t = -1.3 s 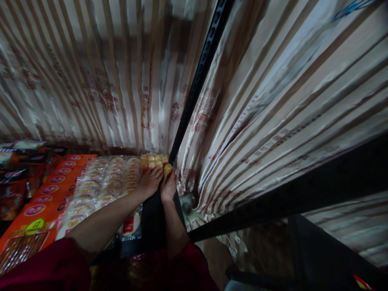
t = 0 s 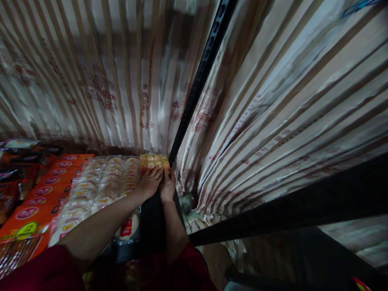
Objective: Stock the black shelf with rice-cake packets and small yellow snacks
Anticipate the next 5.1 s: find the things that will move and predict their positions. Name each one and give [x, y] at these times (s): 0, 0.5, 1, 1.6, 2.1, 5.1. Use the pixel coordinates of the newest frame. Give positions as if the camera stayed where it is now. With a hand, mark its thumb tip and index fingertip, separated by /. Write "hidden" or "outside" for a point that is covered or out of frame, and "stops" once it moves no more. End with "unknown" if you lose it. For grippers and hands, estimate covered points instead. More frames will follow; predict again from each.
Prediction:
left hand: [158, 181]/[163, 176] [159, 180]/[164, 176] [159, 180]/[163, 176] [159, 180]/[164, 176] [163, 184]/[166, 179] outside

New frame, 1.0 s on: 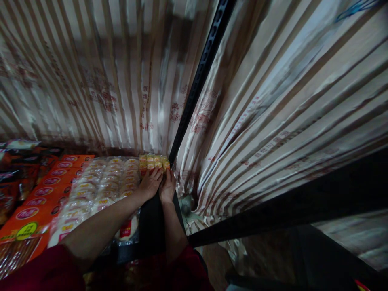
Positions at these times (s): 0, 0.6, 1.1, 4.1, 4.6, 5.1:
left hand: [158, 181]/[162, 176] [159, 181]/[163, 176] [163, 185]/[165, 180] outside unknown

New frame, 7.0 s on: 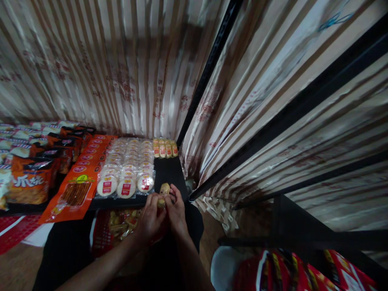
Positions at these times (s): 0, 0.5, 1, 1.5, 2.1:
small yellow snack packet: [163, 196] [161, 191] [161, 190] [165, 186] [168, 181]
left hand: [163, 209]/[164, 199] [161, 194]/[159, 192] [157, 187]/[157, 188] [162, 181]/[161, 185] [165, 179]/[166, 174]

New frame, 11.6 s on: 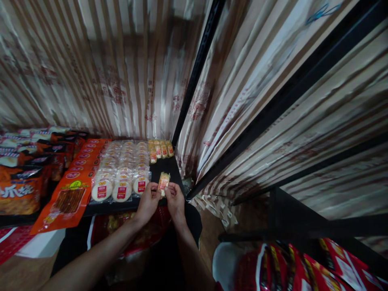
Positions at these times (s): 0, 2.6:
small yellow snack packet: [163, 184] [160, 153]
left hand: [161, 189]/[159, 187] [166, 162]/[170, 155]
right hand: [166, 188]/[167, 185] [162, 163]/[162, 155]

